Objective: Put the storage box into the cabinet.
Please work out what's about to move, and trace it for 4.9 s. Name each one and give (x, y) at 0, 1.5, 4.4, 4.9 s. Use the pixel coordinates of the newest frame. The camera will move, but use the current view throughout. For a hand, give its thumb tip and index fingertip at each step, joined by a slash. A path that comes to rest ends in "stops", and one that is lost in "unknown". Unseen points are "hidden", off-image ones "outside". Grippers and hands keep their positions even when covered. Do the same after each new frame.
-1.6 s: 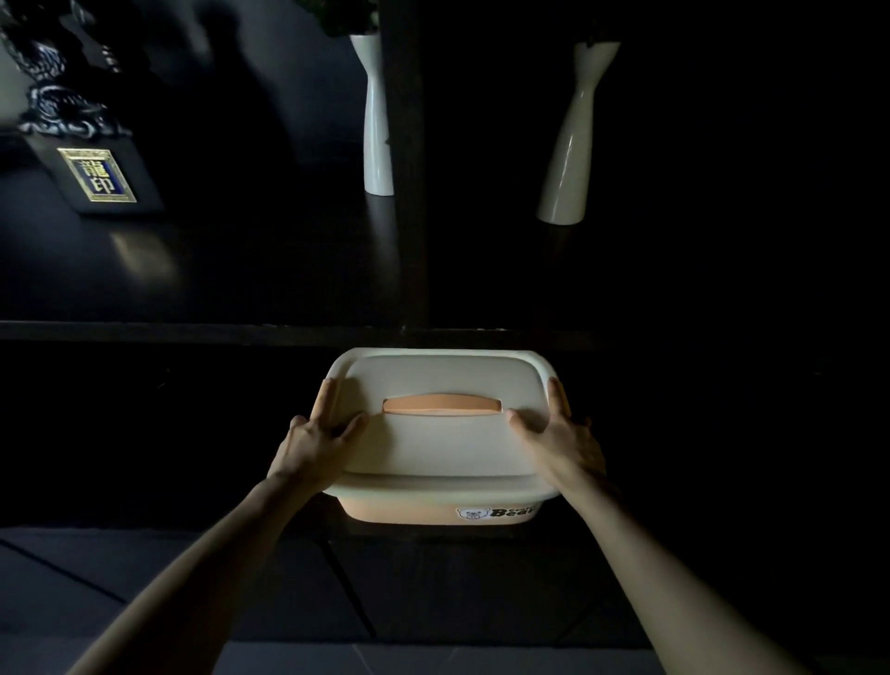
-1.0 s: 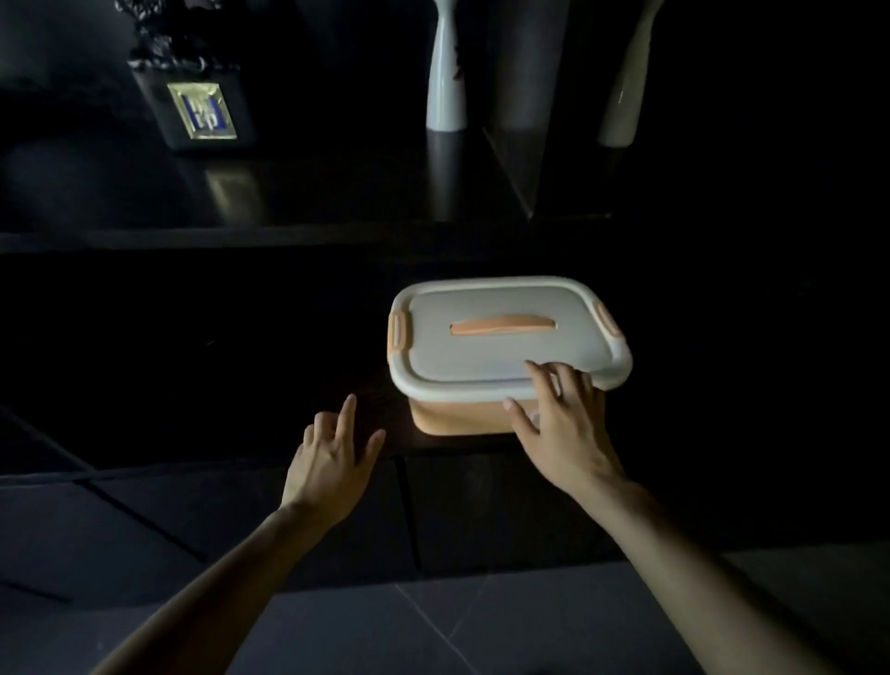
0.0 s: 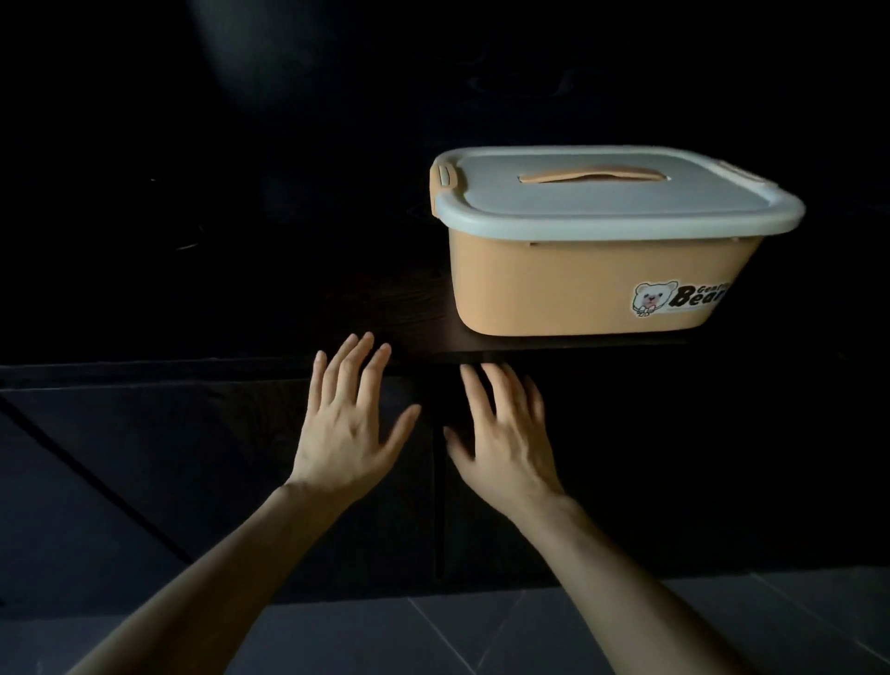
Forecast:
orange storage box with white lid: (606, 237) (606, 237) (648, 492) (595, 551)
black cabinet door: (612, 466) (790, 625) (675, 561) (675, 561)
left hand: (418, 403)/(381, 343) (522, 414)/(470, 336) unknown
right hand: (447, 434)/(469, 370) (863, 625)/outside (789, 435)/(781, 357) (662, 537)/(680, 476)

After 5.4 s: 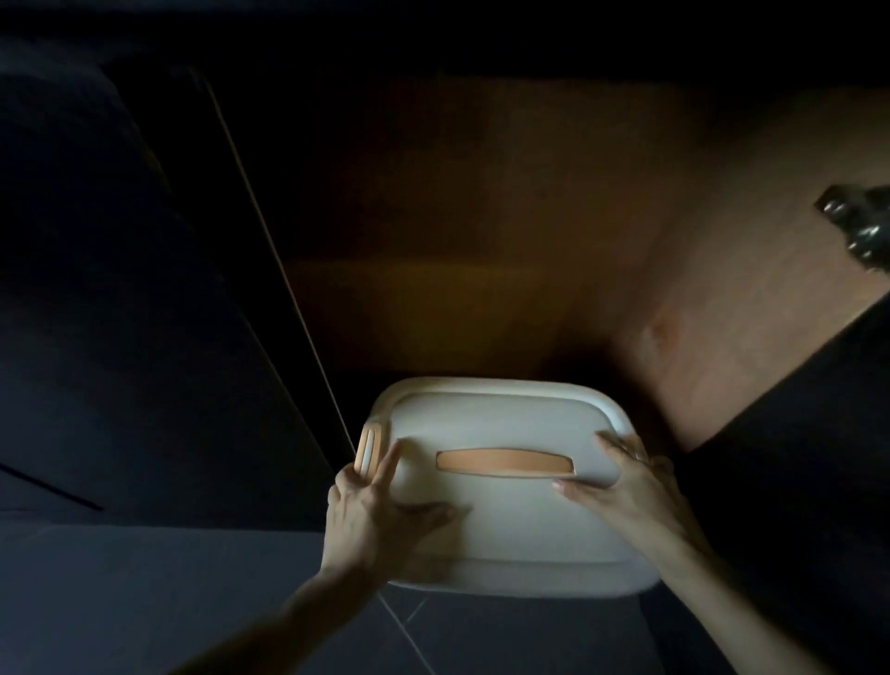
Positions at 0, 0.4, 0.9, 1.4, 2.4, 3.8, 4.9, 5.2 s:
orange storage box with white lid: (505, 486) (504, 469) (492, 447) (493, 440) (497, 419) (495, 419) (500, 395) (500, 395)
black cabinet door: (793, 501) (793, 501) (793, 501) (793, 501) (793, 501) (793, 501) outside outside
left hand: (451, 516)/(398, 435) (468, 487)/(418, 430) (457, 446)/(418, 409) (460, 449)/(436, 414) (450, 469)/(432, 418) (452, 466)/(437, 403) unknown
right hand: (553, 482)/(595, 427) (539, 463)/(573, 422) (525, 433)/(561, 400) (524, 441)/(550, 411) (523, 470)/(537, 418) (508, 458)/(520, 414) unknown

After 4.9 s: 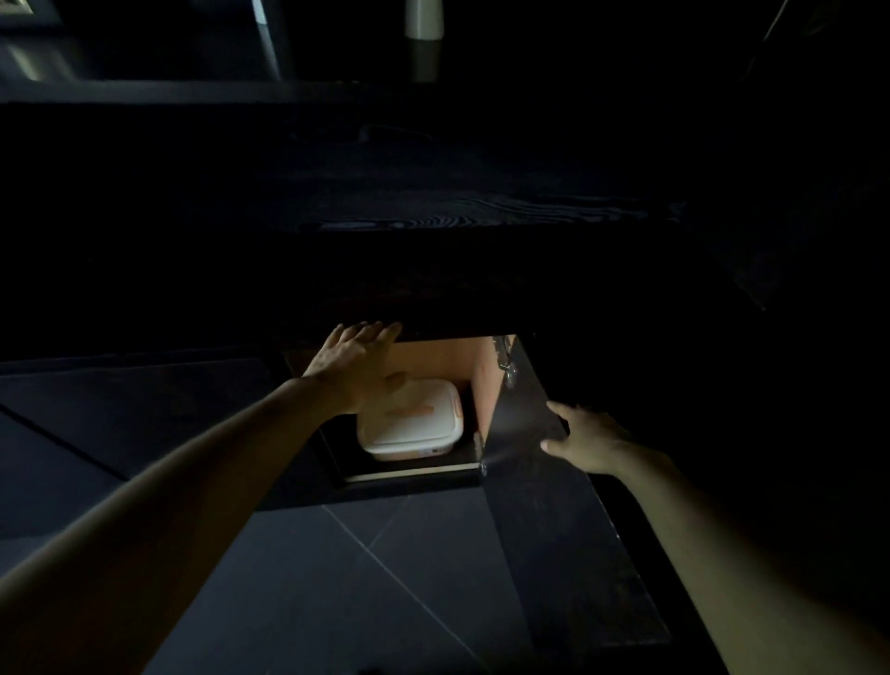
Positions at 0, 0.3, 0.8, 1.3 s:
black cabinet door: (563, 501) (564, 502) (435, 467) (412, 418)
left hand: (410, 367)/(399, 310) (415, 385)/(400, 324) (317, 391)/(307, 335) (220, 357)/(223, 321)
right hand: (539, 441)/(551, 392) (531, 481)/(543, 426) (391, 454)/(413, 401) (297, 432)/(293, 408)

